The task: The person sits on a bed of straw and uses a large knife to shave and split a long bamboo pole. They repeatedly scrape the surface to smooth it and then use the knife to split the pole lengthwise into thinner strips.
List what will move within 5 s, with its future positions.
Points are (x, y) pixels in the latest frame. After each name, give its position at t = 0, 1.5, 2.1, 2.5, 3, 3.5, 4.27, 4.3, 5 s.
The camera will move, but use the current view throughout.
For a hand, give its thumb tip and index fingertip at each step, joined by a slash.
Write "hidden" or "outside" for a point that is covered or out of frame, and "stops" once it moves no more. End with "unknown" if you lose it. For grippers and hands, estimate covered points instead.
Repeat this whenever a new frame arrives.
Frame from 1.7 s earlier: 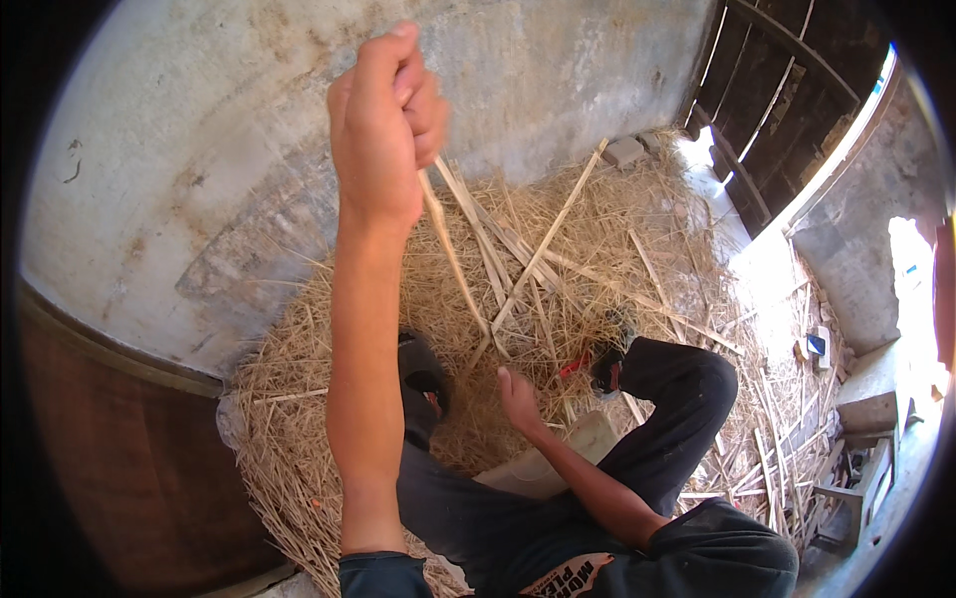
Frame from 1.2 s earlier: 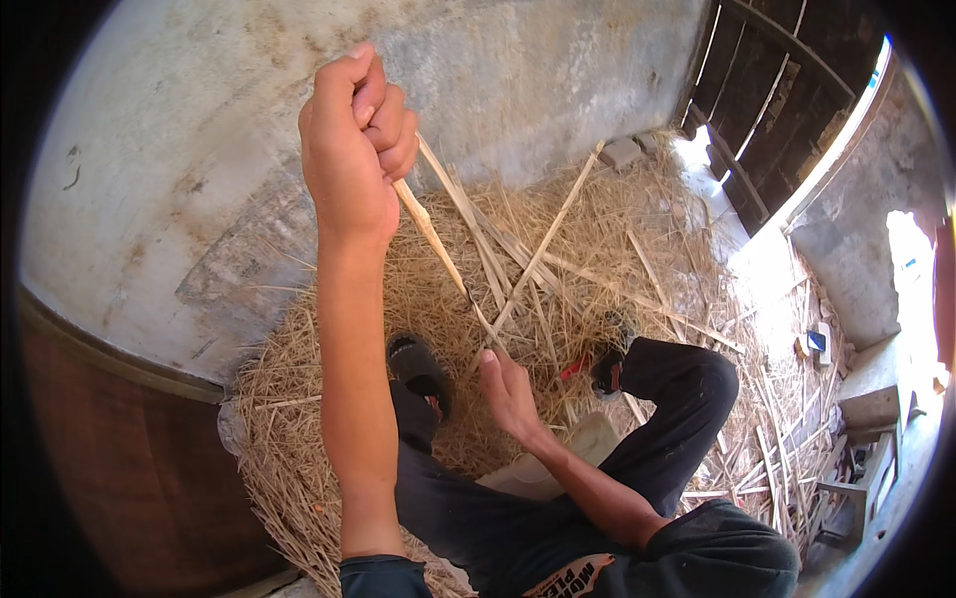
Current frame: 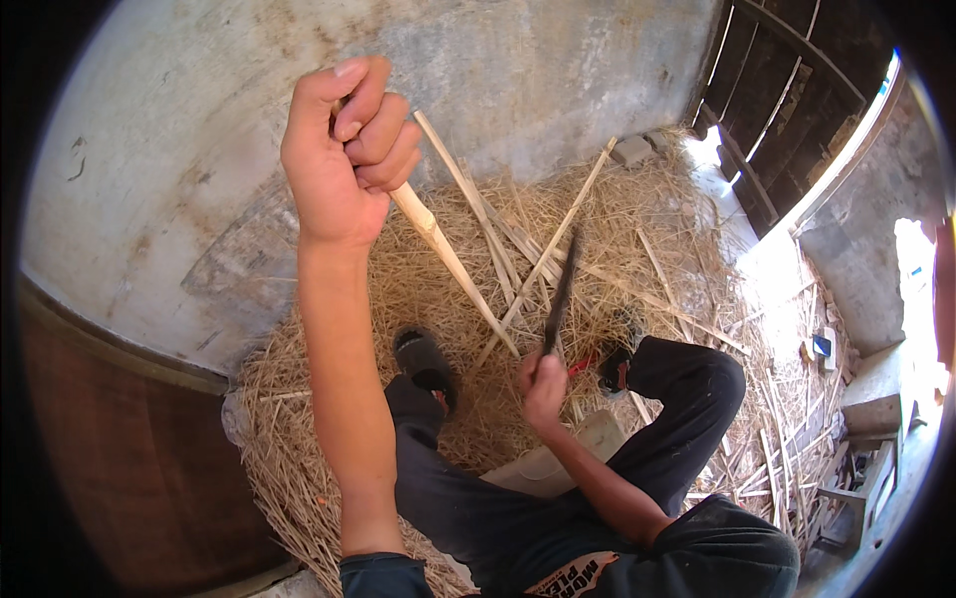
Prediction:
long bamboo strip: (439, 244) (454, 213) (490, 222) (466, 232) (433, 261) (451, 253) (441, 264) (443, 261) (450, 261)
large black knife: (560, 299) (527, 327) (521, 319) (527, 321) (526, 308) (559, 290) (502, 328) (500, 327) (516, 327)
left hand: (346, 59)/(336, 131) (474, 196)/(463, 238) (536, 233)/(512, 263) (493, 206)/(487, 256) (441, 231)/(453, 272) (464, 227)/(474, 269) (458, 237)/(466, 277) (460, 238)/(468, 278) (472, 241)/(472, 281)
right hand: (550, 355)/(531, 375) (534, 369)/(528, 394) (524, 360)/(518, 383) (532, 359)/(526, 382) (539, 354)/(529, 383) (555, 347)/(542, 373) (514, 370)/(509, 390) (511, 369)/(505, 389) (526, 364)/(522, 392)

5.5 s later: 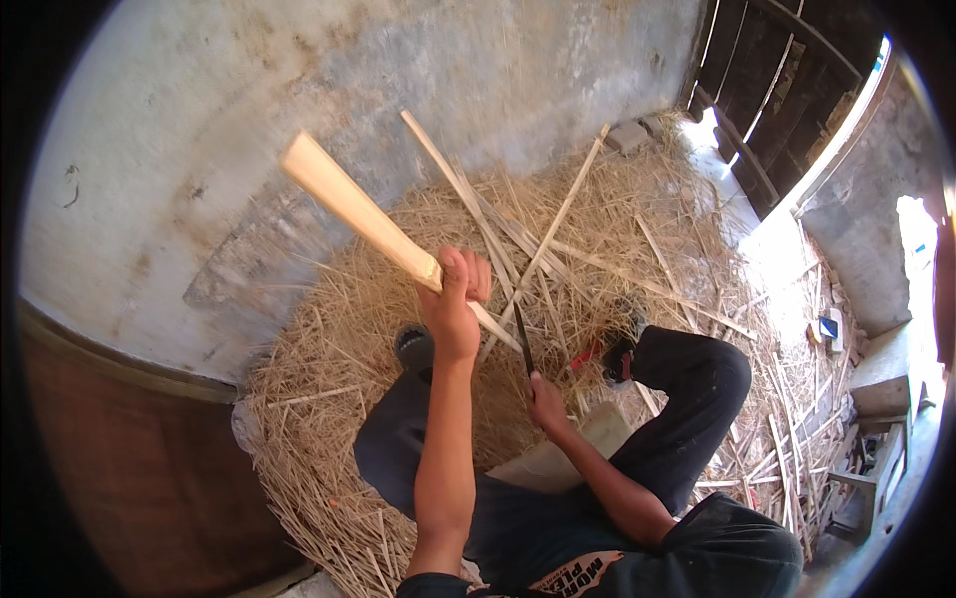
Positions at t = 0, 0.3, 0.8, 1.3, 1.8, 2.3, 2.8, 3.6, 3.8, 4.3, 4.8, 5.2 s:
long bamboo strip: (427, 271) (435, 270) (419, 279) (423, 283) (436, 292) (429, 299) (420, 278) (409, 277) (414, 273) (408, 275) stops
large black knife: (524, 341) (511, 329) (512, 330) (529, 356) (515, 342) (511, 332) (531, 315) (528, 296) (519, 343) (548, 300) (507, 334) (575, 284)
left hand: (446, 251)/(453, 287) (460, 256)/(466, 292) (437, 259)/(448, 298) (441, 264)/(453, 299) (467, 289)/(470, 318) (455, 302)/(445, 328) (384, 301)/(444, 309) (369, 289)/(430, 303) (372, 284)/(433, 301) (366, 288)/(428, 304) (355, 292)/(416, 305) unknown
right hand: (531, 376)/(532, 395) (525, 359)/(520, 385) (527, 361)/(523, 387) (533, 375)/(533, 396) (534, 360)/(530, 385) (529, 363)/(529, 392) (551, 349)/(539, 376) (540, 348)/(533, 365) (527, 364)/(529, 376) (551, 353)/(537, 373) (520, 364)/(523, 375) (571, 342)/(551, 361)

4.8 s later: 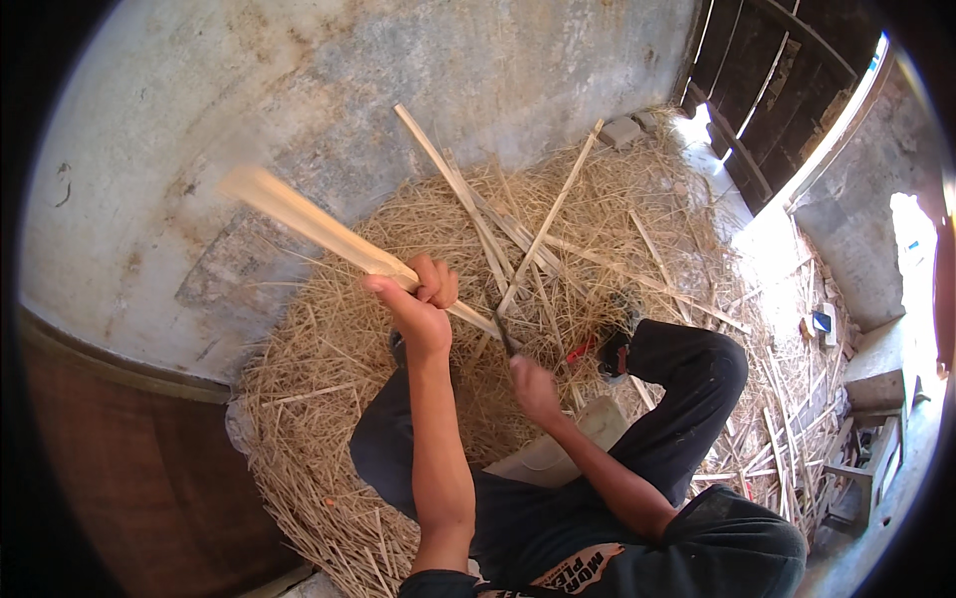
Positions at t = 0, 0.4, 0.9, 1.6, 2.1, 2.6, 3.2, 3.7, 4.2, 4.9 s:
long bamboo strip: (400, 274) (402, 272) (404, 270) (408, 264) (399, 274) (373, 404) (468, 338) (506, 289) (451, 251) (478, 237)
large black knife: (502, 329) (570, 278) (566, 285) (515, 350) (521, 363) (545, 282) (626, 202) (636, 150) (476, 79) (446, 282)
right hand: (516, 360)/(519, 371) (567, 336)/(547, 355) (560, 343)/(542, 364) (526, 369)/(525, 393) (524, 386)/(526, 402) (521, 328)/(525, 342) (544, 276)/(569, 286) (551, 234)/(584, 243) (541, 150)/(544, 177) (537, 301)/(562, 280)

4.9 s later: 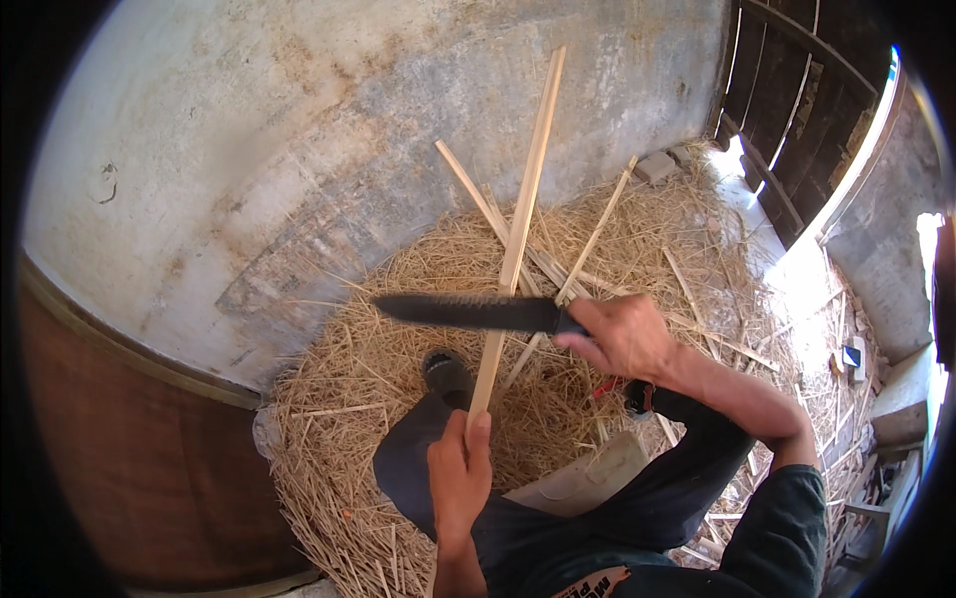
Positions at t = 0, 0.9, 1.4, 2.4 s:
long bamboo strip: (511, 272) (536, 295) (537, 296) (521, 321)
large black knife: (478, 312) (479, 347) (494, 343) (667, 130)
left hand: (480, 414)/(479, 440) (504, 419)/(497, 435) (496, 431)/(504, 455) (471, 489)/(463, 506)
right hand: (562, 336)/(588, 317) (560, 353)/(589, 333) (571, 369)/(598, 347) (690, 175)/(685, 199)

